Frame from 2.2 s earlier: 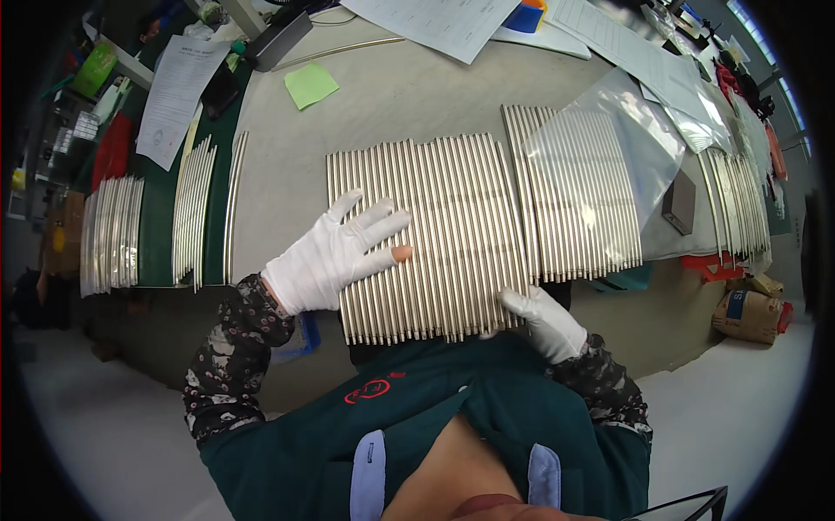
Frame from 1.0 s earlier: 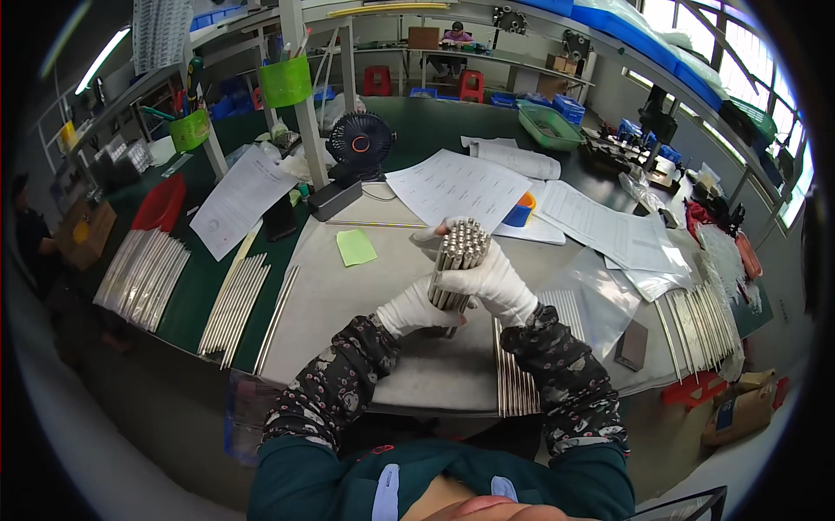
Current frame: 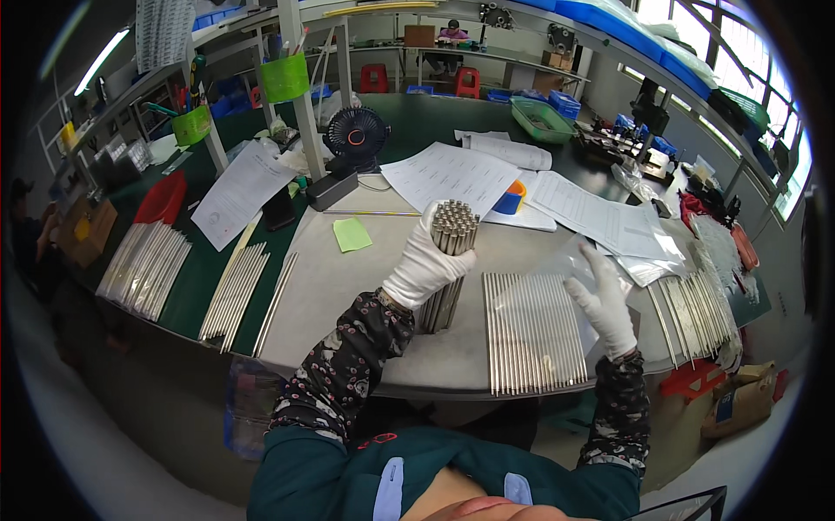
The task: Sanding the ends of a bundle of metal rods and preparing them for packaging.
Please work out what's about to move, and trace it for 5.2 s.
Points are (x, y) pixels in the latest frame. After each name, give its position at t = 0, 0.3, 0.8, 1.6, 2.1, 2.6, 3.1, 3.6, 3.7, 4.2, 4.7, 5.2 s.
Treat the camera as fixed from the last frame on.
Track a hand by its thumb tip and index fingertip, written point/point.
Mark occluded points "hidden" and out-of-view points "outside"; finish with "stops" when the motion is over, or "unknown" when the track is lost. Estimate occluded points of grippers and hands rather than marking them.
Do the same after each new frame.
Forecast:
brown sanding block: (633, 322) (633, 322) (648, 316) (469, 172) (481, 272) (481, 272) (481, 272) hidden hidden hidden hidden hidden
left hand: (474, 252)/(463, 219) (461, 243)/(450, 218) (469, 256)/(459, 223) (473, 256)/(463, 217) (475, 261)/(465, 222) (470, 245)/(466, 214) (469, 241)/(463, 219) (471, 242)/(465, 219) (471, 240)/(463, 216) (466, 241)/(453, 214) stops
right hand: (564, 291)/(586, 250) (619, 348)/(649, 317) (643, 328)/(659, 316) (500, 195)/(486, 165) (484, 225)/(463, 201) (469, 239)/(466, 207) (480, 230)/(476, 209) (464, 230)/(465, 210) (462, 231)/(463, 209) (459, 227)/(460, 210) (461, 226)/(461, 203) (461, 227)/(460, 214)

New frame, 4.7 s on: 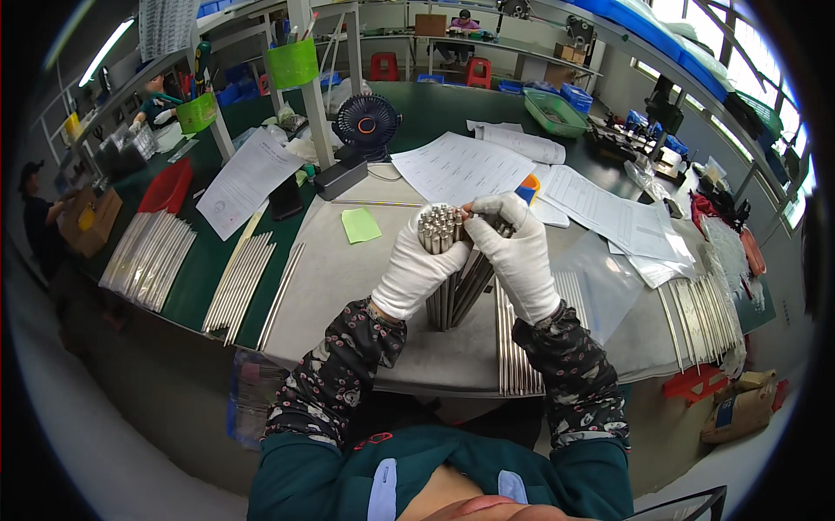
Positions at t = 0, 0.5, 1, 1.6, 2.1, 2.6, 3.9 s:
bundle of metal rods: (454, 260) (458, 263) (458, 264) (458, 262) (460, 263) (463, 263) (471, 276)
left hand: (468, 240)/(463, 215) (470, 244)/(467, 217) (465, 248)/(467, 220) (468, 242)/(468, 220) (467, 240)/(472, 225) (469, 245)/(472, 244) (480, 257)/(480, 247)
right hand: (470, 226)/(471, 201) (471, 227)/(470, 213) (469, 230)/(463, 205) (467, 222)/(464, 201) (468, 224)/(466, 212) (465, 229)/(455, 207) (461, 236)/(460, 229)

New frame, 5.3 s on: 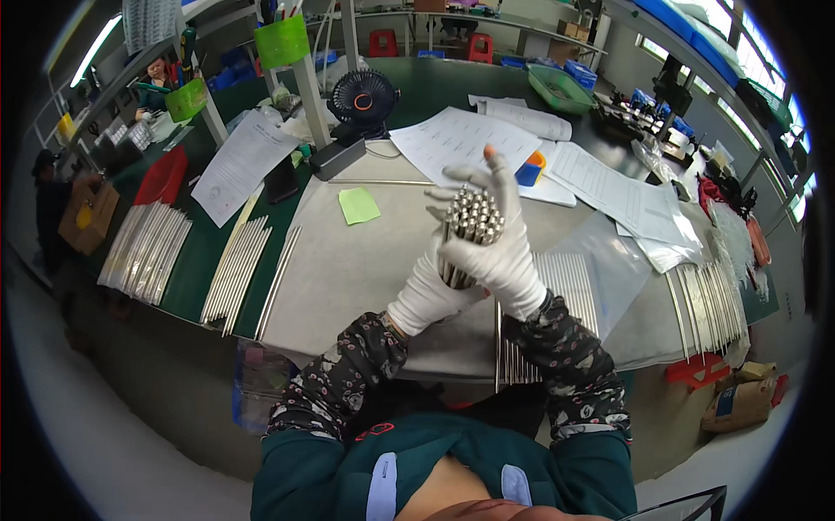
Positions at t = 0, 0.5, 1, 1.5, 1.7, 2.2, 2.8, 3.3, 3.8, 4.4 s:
bundle of metal rods: (467, 241) (464, 235) (455, 239) (446, 243) (454, 241) (464, 234) (428, 306) (427, 231) (437, 236) (406, 247)
brown sanding block: hidden hidden (489, 251) (465, 179) (495, 187) (487, 209) (477, 236) (477, 236) (488, 149) (449, 236)
left hand: (479, 288)/(466, 227) (475, 269)/(466, 219) (476, 251)/(460, 209) (469, 245)/(454, 207) (477, 249)/(463, 211) (473, 277)/(456, 243) (452, 255)/(466, 261) (457, 238)/(448, 199) (460, 244)/(449, 196) (428, 251)/(421, 214)
right hand: (435, 241)/(469, 160) (435, 256)/(440, 208) (468, 227)/(464, 178) (479, 212)/(471, 153) (492, 205)/(498, 178) (429, 248)/(439, 199) (387, 376)/(382, 366) (462, 298)/(452, 288) (488, 184)/(483, 143) (427, 323)/(415, 250)

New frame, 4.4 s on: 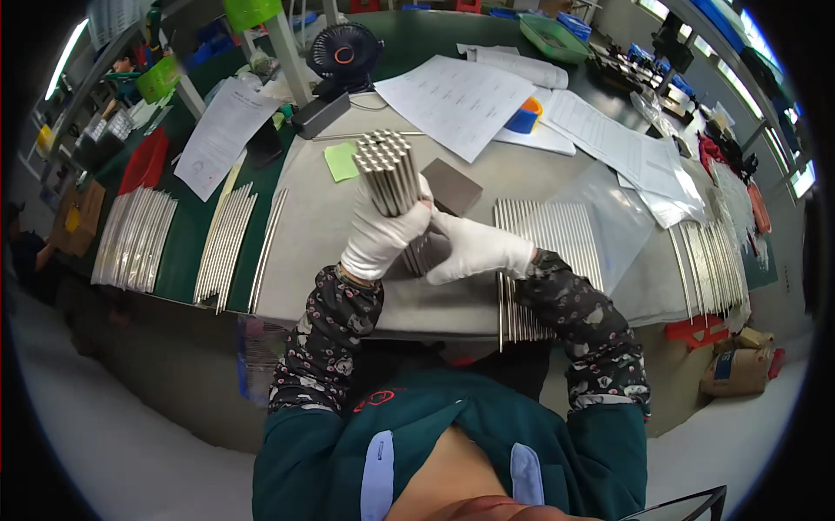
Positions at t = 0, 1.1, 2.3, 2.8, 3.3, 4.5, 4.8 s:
bundle of metal rods: (401, 204) (539, 335) (509, 333) (482, 298) (388, 272) (368, 229) (368, 229)
bundle of metal rods: (548, 247) (548, 247) (548, 247) (548, 247) (548, 247) (522, 278) (515, 283)
clear plastic bag: (598, 228) (592, 231) (541, 267) (453, 263) (394, 289) (403, 286) (403, 286)
left hand: (424, 207)/(414, 168) (513, 237)/(510, 236) (481, 337)/(487, 332) (430, 367)/(423, 372) (389, 371)/(381, 378) (488, 328)/(557, 297) (488, 334)/(539, 305)
right hand: (429, 282)/(409, 207) (531, 402)/(505, 367) (504, 403)/(481, 372) (479, 356)/(453, 331) (397, 298)/(406, 257) (540, 300)/(551, 312) (539, 336)/(519, 360)

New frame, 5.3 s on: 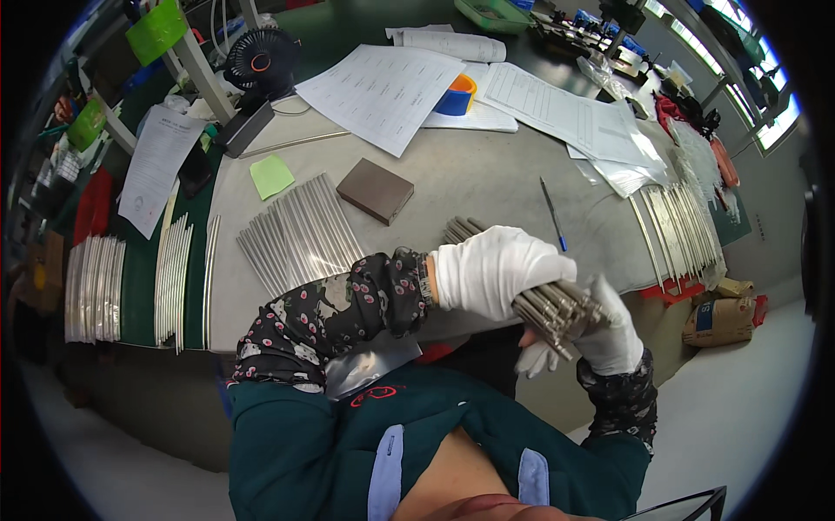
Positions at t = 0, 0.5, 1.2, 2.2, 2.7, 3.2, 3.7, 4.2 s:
bundle of metal rods: (522, 287) (491, 231) (462, 194) (459, 196) (453, 199) stops
left hand: (528, 306)/(559, 281) (499, 282)/(514, 230) (503, 190)/(488, 144) (489, 179)/(478, 145) (483, 173)/(475, 144) (475, 174)/(463, 143) (477, 178)/(471, 149) (471, 179)/(468, 152)
right hand: (596, 266)/(520, 298) (448, 252)/(473, 175) (479, 178)/(480, 123) (492, 159)/(497, 139) (476, 161)/(479, 132) (479, 159)/(482, 135) (466, 167)/(465, 137) (469, 160)/(477, 142)

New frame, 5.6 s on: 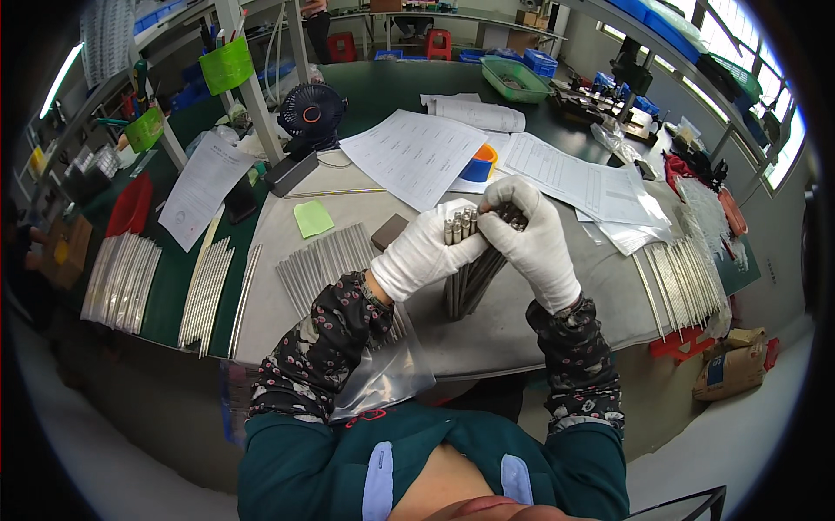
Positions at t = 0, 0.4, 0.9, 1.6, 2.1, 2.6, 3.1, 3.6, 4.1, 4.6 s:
bundle of metal rods: (472, 260) (472, 260) (484, 249) (464, 251) (466, 255) (475, 244) (467, 248) (476, 250) (449, 293) (470, 237)
brown sanding block: (390, 233) (390, 233) (390, 233) (390, 233) (418, 224) (543, 158) (521, 249) (532, 250) stops
left hand: (487, 240)/(491, 217) (487, 242)/(485, 228) (506, 284)/(496, 243) (492, 263)/(483, 223) (490, 263)/(480, 231) (500, 240)/(490, 204) (497, 247)/(485, 217) (463, 304)/(451, 264) (484, 252)/(485, 246) (490, 247)/(491, 213)
right hand: (483, 219)/(477, 199) (479, 218)/(474, 202) (465, 242)/(510, 157) (485, 222)/(471, 169) (440, 236)/(435, 218) (539, 192)/(540, 150) (509, 256)/(526, 221) (453, 244)/(465, 221) (404, 358)/(405, 347) (486, 296)/(482, 282)

